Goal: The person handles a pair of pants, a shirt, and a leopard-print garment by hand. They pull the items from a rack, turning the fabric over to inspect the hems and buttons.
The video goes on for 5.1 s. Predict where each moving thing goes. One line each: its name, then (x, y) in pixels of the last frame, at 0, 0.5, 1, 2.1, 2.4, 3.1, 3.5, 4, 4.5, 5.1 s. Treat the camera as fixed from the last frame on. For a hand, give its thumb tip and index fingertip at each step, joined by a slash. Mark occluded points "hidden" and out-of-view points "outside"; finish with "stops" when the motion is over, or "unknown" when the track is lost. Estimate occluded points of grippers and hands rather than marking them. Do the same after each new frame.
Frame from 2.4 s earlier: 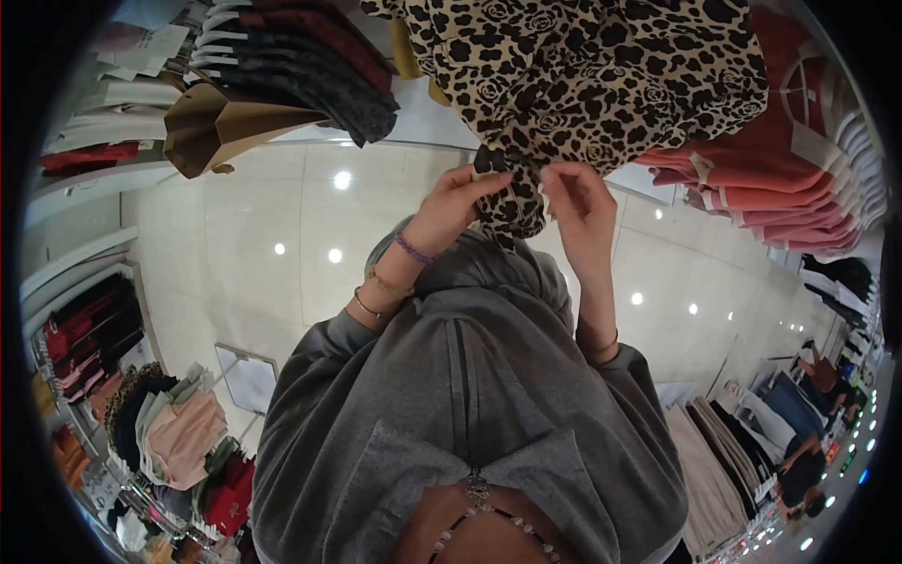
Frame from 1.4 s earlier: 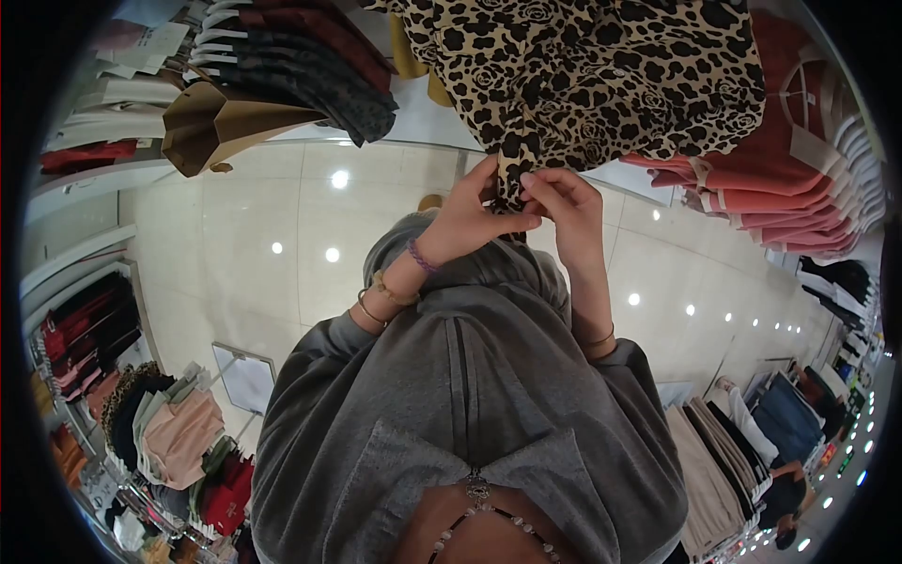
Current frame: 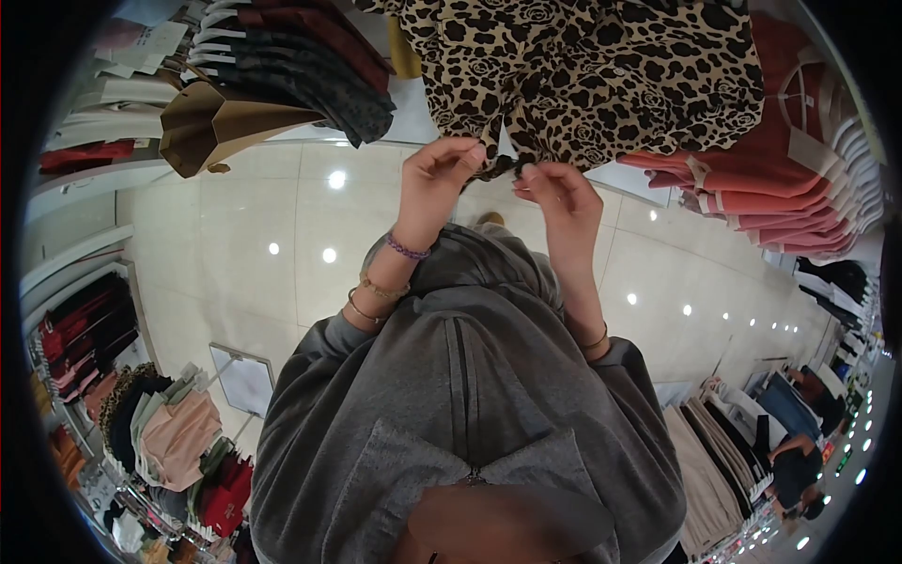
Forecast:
left hand: (478, 152)/(479, 144) (502, 160)/(505, 147) (512, 160)/(515, 144) (514, 173)/(520, 132) (517, 168)/(510, 122) (524, 177)/(515, 138) (524, 178)/(525, 158) (517, 178)/(527, 169) (524, 187)/(526, 178) (527, 190)/(521, 189)
right hand: (532, 174)/(532, 170) (527, 176)/(537, 176) (531, 166)/(536, 167) (538, 168)/(538, 163) (539, 173)/(537, 163) (543, 172)/(538, 172) (545, 168)/(542, 166) (543, 169)/(540, 170) (556, 169)/(549, 176) (545, 182)/(540, 190)

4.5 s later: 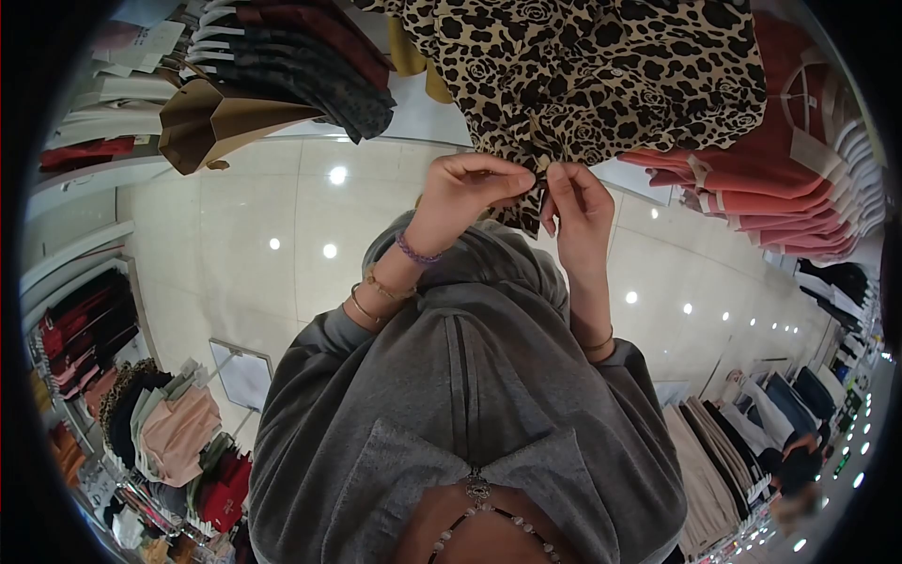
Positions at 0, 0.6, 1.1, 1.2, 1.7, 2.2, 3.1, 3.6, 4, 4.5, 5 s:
leopard-print top: (589, 76) (587, 82) (582, 90) (583, 92) (580, 93) (581, 94) (585, 84) (580, 84) (587, 88) stops
left hand: (521, 186)/(523, 176) (524, 189)/(518, 187) (519, 185)/(515, 184) (516, 182)/(513, 181) (480, 159)/(510, 158) (463, 152)/(481, 162) (540, 221)/(524, 175) (535, 207)/(518, 190) (520, 190)/(514, 188) (494, 174)/(498, 175) (506, 191)/(508, 179)
right hand: (554, 168)/(547, 175) (542, 181)/(538, 188) (541, 186)/(538, 193) (537, 188)/(539, 192) (544, 195)/(542, 194) (512, 227)/(514, 209) (535, 209)/(530, 188) (533, 196)/(534, 185) (529, 193)/(531, 188) stops

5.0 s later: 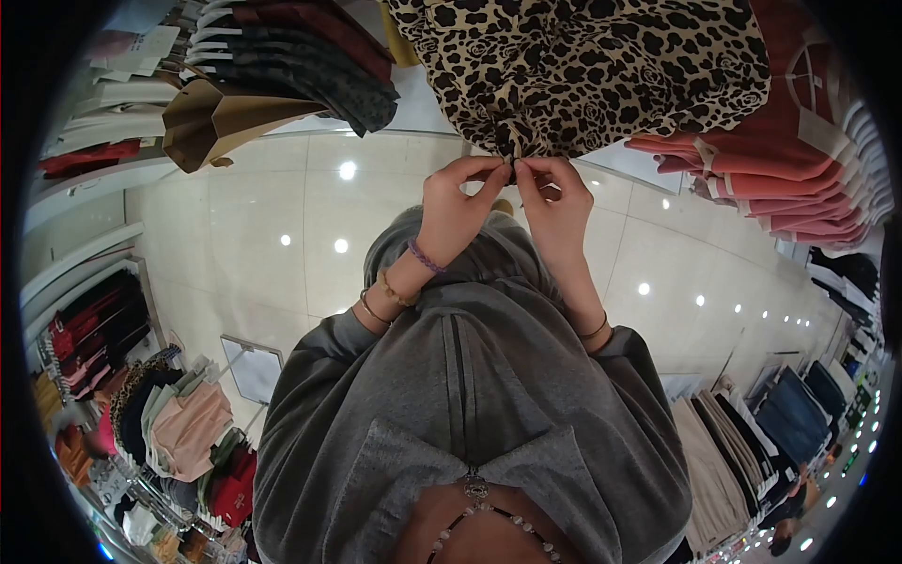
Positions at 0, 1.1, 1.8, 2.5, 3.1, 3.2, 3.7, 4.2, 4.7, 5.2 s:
leopard-print top: (584, 68) (580, 66) (580, 70) (590, 65) (545, 30) (523, 12) (320, 43) (70, 156) stops
cream pants: (113, 124) (113, 124) (113, 124) (113, 124) (113, 124) (113, 124) (113, 124) (113, 124) (113, 124) (130, 76)
left hand: (500, 173)/(502, 162) (505, 173)/(508, 162) (501, 174)/(496, 166) (523, 189)/(523, 178) (410, 197)/(421, 186) (378, 191)/(386, 178) (229, 239)/(232, 227) (170, 246)/(174, 241) (116, 208)/(118, 205) (126, 130)/(125, 126)
right hand: (521, 169)/(524, 165) (528, 162)/(524, 162) (514, 169)/(511, 162) (542, 174)/(538, 177) (433, 190)/(426, 145) (394, 191)/(385, 148) (200, 212)/(197, 208) (135, 233)/(135, 235) (101, 185)/(102, 186) (97, 153)/(99, 150)

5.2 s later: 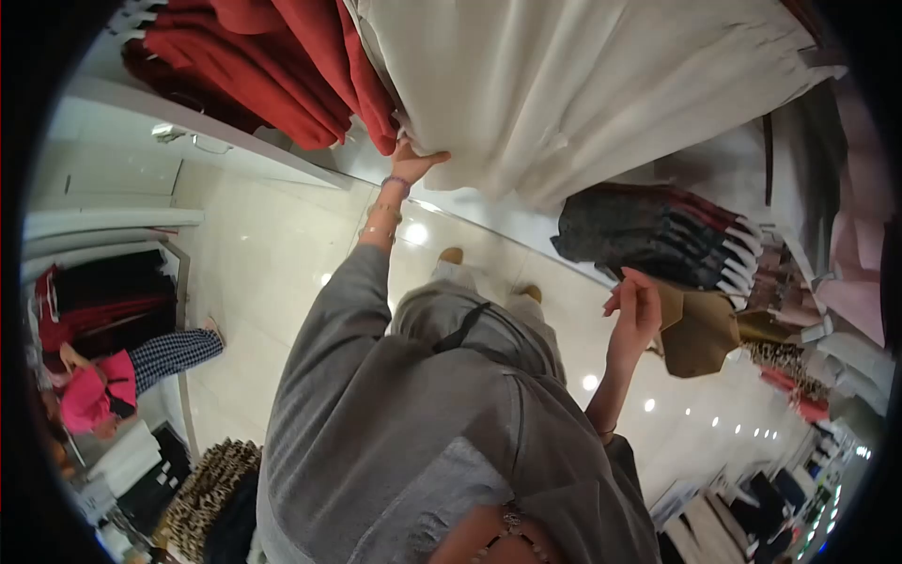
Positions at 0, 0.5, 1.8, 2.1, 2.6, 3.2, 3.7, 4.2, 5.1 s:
cream pants: (550, 85) (497, 114) (455, 132) (458, 128) (450, 124) (421, 137) (419, 150) (416, 146) (429, 140)
left hand: (444, 149)/(424, 130) (443, 188)/(469, 204) (230, 226)/(253, 187) (245, 129)/(256, 120) (232, 184)/(241, 170) (233, 171)/(235, 173) (235, 119)/(252, 126) (213, 122)/(227, 131) (223, 127)/(213, 125)
right hand: (632, 282)/(627, 271) (488, 322)/(544, 320) (280, 202)/(296, 182) (275, 193)/(304, 182) (236, 169)/(259, 152) (238, 164)/(238, 160) (269, 190)/(270, 172) (255, 178)/(259, 171) (273, 214)/(274, 192)

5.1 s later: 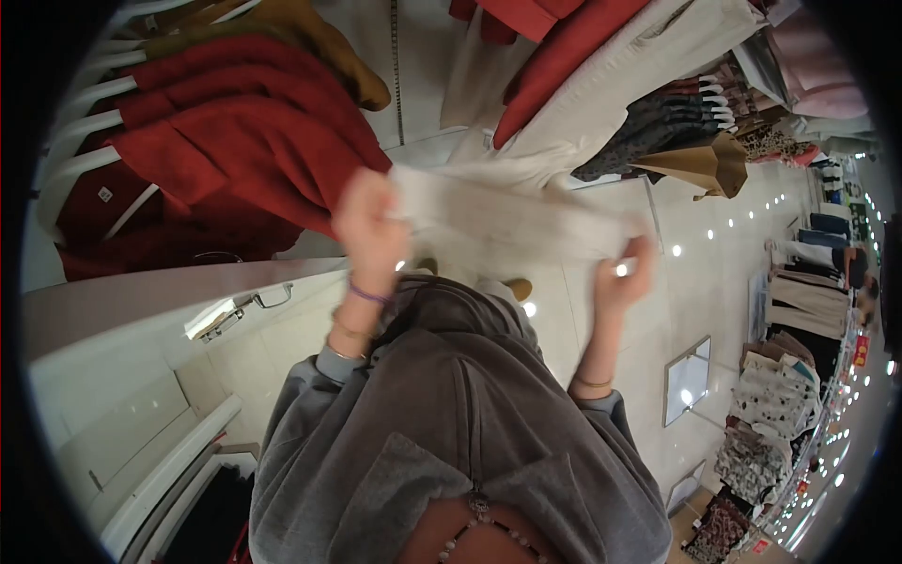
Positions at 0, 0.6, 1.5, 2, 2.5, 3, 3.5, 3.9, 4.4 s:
cream pants: (571, 134) (569, 134) (540, 146) (551, 143) (547, 147) (537, 137) (536, 146) (531, 144) (538, 146)
left hand: (413, 210)/(408, 211) (389, 175)/(390, 162) (446, 216)/(465, 210) (450, 226)/(453, 219) (395, 189)/(427, 180) (459, 227)/(464, 237) (481, 229)/(484, 242) (473, 245)/(486, 248) (486, 244)/(491, 248)
right hand: (618, 237)/(641, 209) (581, 251)/(595, 211) (574, 217)/(546, 212) (642, 225)/(618, 220) (599, 232)/(576, 213) (500, 235)/(498, 245) (526, 229)/(518, 246) (506, 241)/(505, 230) (517, 240)/(517, 226)

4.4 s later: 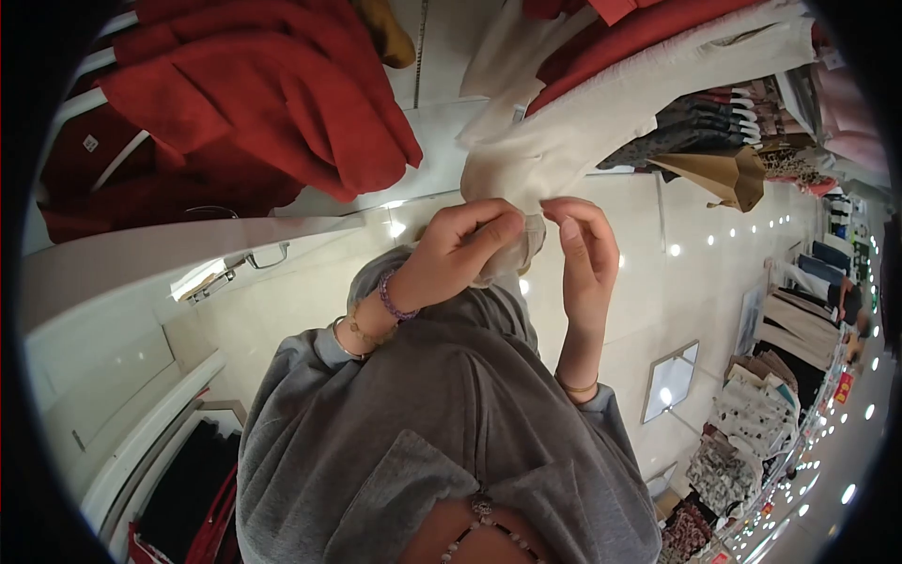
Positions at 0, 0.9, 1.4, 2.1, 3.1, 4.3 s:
cream pants: (589, 130) (597, 125) (626, 113) (622, 124) (573, 117) (641, 97)
left hand: (518, 228)/(521, 231) (384, 160)/(400, 140) (474, 243)/(487, 228) (506, 193)/(533, 207) (465, 205)/(461, 156) (541, 202)/(550, 160)
right hand: (552, 228)/(553, 212) (622, 245)/(632, 217) (693, 244)/(681, 208) (618, 242)/(609, 213) (575, 217)/(572, 201) (548, 244)/(554, 221)

